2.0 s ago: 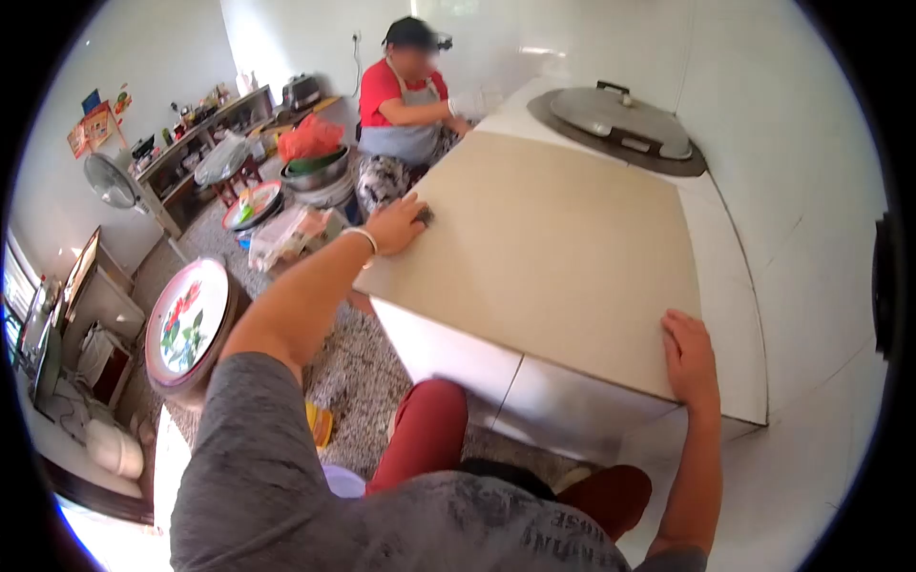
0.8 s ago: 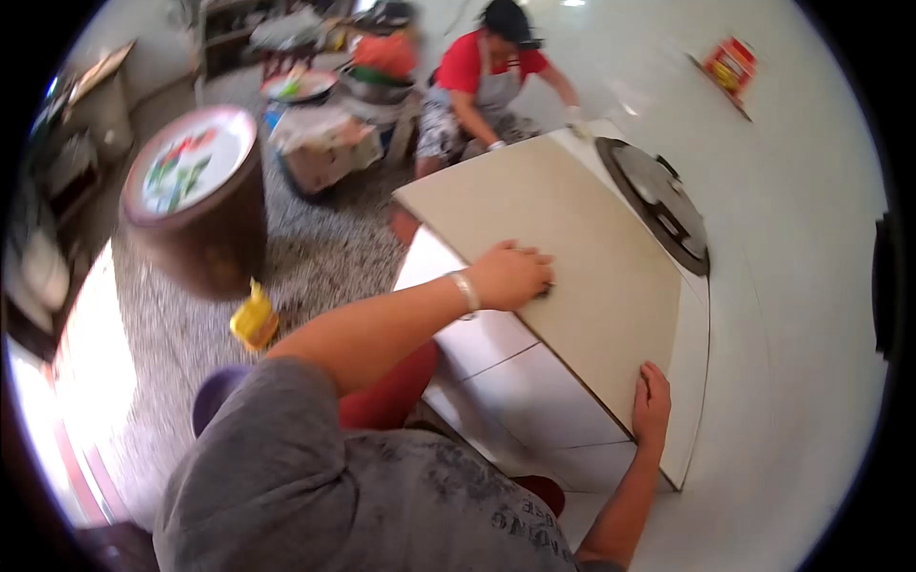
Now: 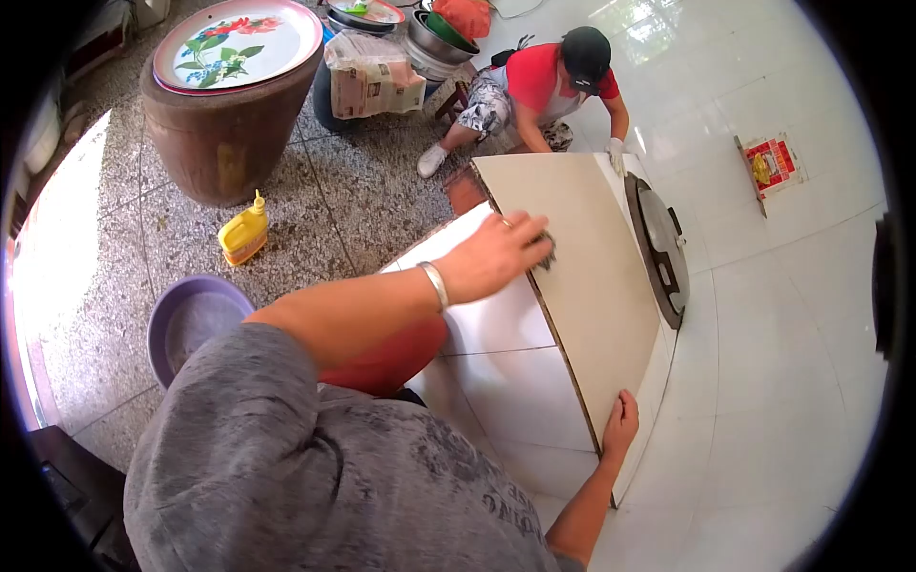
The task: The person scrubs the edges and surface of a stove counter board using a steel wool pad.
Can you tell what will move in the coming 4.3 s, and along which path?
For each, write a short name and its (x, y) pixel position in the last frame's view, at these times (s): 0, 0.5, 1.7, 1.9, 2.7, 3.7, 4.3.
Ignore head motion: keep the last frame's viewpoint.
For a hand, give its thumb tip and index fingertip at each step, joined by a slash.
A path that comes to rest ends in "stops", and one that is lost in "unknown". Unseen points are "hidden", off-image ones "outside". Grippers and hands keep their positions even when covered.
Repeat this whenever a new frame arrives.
steel wool pad: (545, 250) (455, 201) (462, 193) (474, 214) (478, 204) (484, 218) (482, 198)
left hand: (521, 264)/(544, 244) (459, 202)/(444, 183) (466, 180)/(454, 174) (480, 202)/(471, 196) (474, 194)/(470, 190) (481, 200)/(478, 197) (469, 185)/(468, 182)

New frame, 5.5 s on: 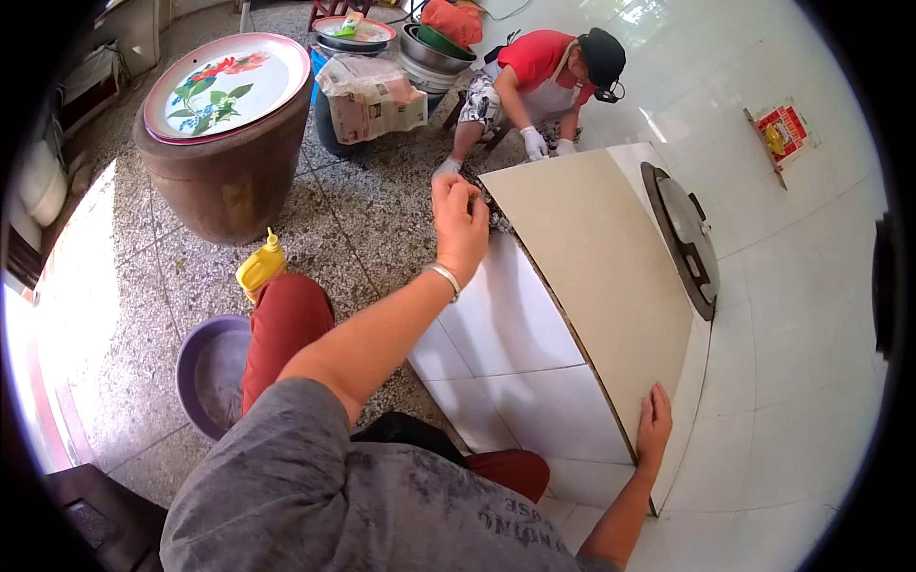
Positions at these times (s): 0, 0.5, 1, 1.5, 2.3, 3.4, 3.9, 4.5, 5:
steel wool pad: (490, 214) (481, 235) (459, 245) (460, 236) (452, 250) (466, 224) (472, 224) (467, 218) (479, 216)
left hand: (478, 200)/(475, 197) (475, 221)/(469, 216) (456, 222)/(446, 230) (460, 214)/(442, 215) (450, 233)/(437, 233) (466, 197)/(454, 196) (472, 194)/(459, 201) (467, 194)/(455, 201) (474, 189)/(463, 197)

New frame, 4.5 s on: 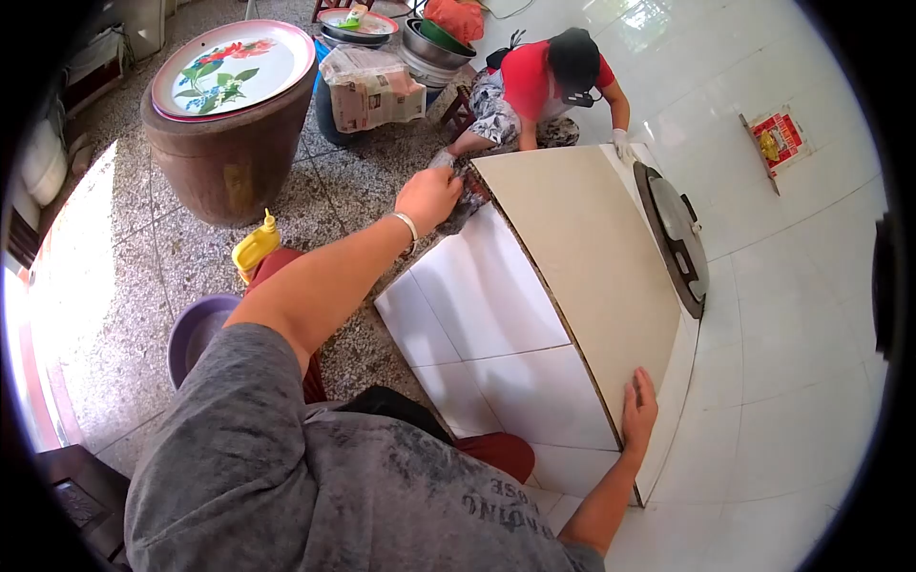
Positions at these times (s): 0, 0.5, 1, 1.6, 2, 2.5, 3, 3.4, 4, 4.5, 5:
steel wool pad: (459, 200) (470, 198) (450, 223) (446, 205) (461, 214) (469, 206) (473, 209) (471, 208) (492, 237) (496, 249) (459, 214)
left hand: (459, 177)/(448, 184) (467, 172)/(456, 180) (453, 205)/(431, 196) (458, 181)/(419, 184) (464, 189)/(438, 190) (468, 178)/(451, 178) (473, 189)/(460, 183) (472, 181)/(459, 178) (489, 216)/(476, 209) (494, 229)/(484, 224) (460, 192)/(449, 185)

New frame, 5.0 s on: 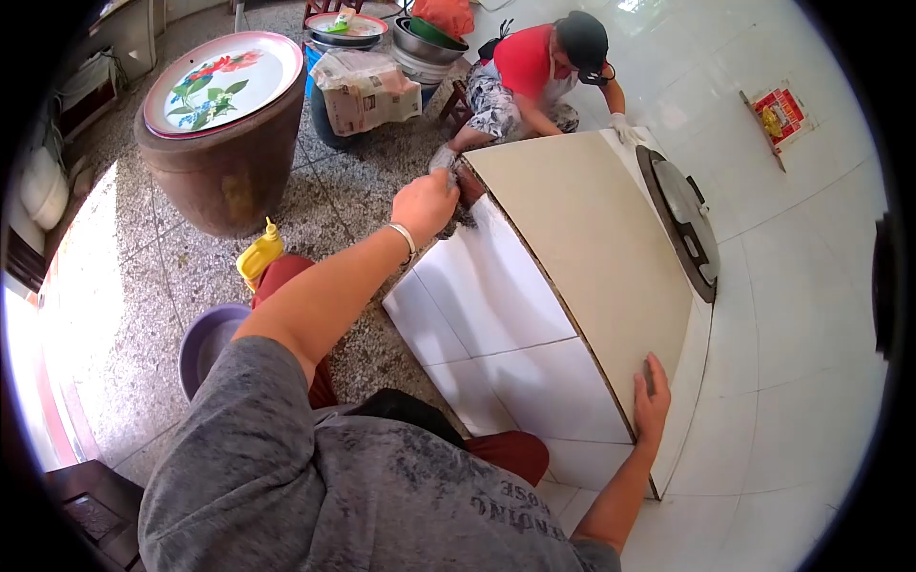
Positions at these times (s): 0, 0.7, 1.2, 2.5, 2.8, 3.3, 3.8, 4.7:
steel wool pad: (455, 209) (468, 195) (501, 228) (485, 213) (547, 294) (514, 247) (480, 194) (575, 360)
left hand: (455, 186)/(444, 181) (465, 168)/(448, 170) (495, 202)/(486, 199) (486, 179)/(467, 179) (542, 277)/(533, 269) (506, 224)/(495, 219) (476, 168)/(461, 163) (589, 349)/(562, 338)

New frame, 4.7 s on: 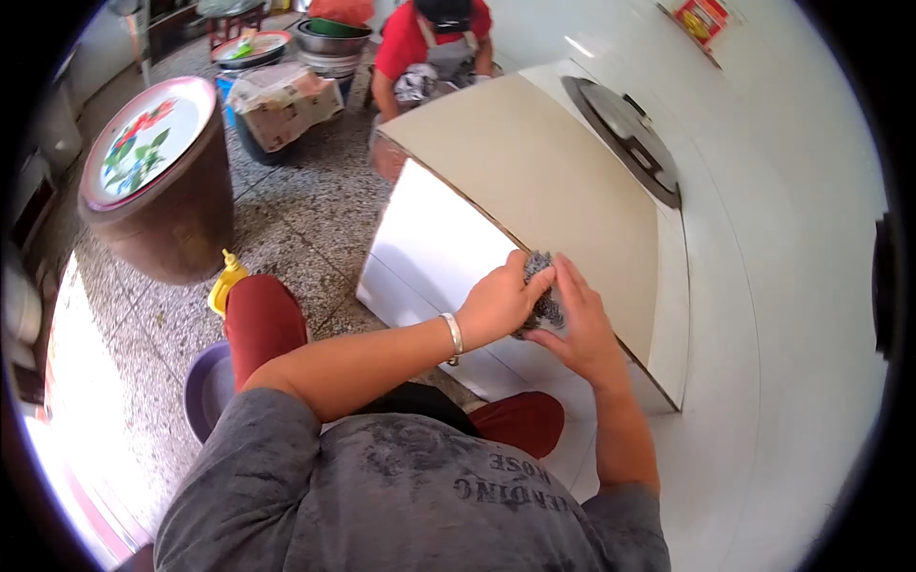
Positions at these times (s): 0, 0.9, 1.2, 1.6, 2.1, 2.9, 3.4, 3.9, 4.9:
steel wool pad: (540, 290) (527, 311) (610, 332) (560, 282) (599, 315) (585, 298) (458, 190) (475, 201) (386, 133)
left hand: (550, 276)/(522, 273) (538, 302)/(516, 291) (456, 311)/(441, 309) (425, 297)/(411, 302) (389, 325)/(383, 335) (397, 335)/(386, 342) (396, 331)/(388, 331) (405, 333)/(393, 334) (399, 332)/(385, 327)
right hand: (538, 324)/(562, 261) (522, 328)/(542, 291) (609, 344)/(625, 330) (561, 293)/(575, 280) (596, 322)/(608, 311) (580, 302)/(598, 296) (456, 199)/(476, 192) (469, 206)/(489, 202) (380, 140)/(402, 130)

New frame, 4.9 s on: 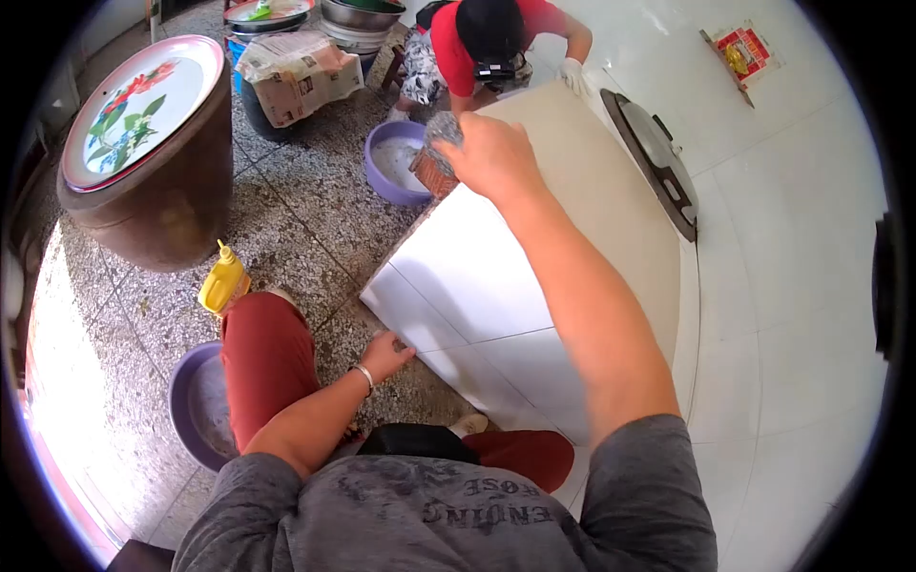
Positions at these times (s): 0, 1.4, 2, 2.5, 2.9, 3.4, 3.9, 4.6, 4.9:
steel wool pad: (444, 139) (481, 172) (607, 328) (451, 158) (617, 343) (654, 402) (594, 309) (615, 339) (562, 261)
left hand: (414, 352)/(397, 343) (417, 350)/(400, 342) (412, 354)/(397, 342) (423, 355)/(410, 339) (405, 356)/(394, 345) (394, 358)/(380, 347) (388, 350)/(373, 341) (410, 365)/(395, 358) (398, 362)/(385, 353)
right hand: (437, 146)/(464, 138) (468, 177)/(491, 169) (597, 328)/(613, 320) (472, 175)/(478, 174) (612, 354)/(630, 344) (651, 409)/(664, 406) (601, 316)/(602, 312) (612, 351)/(626, 343) (557, 277)/(573, 272)

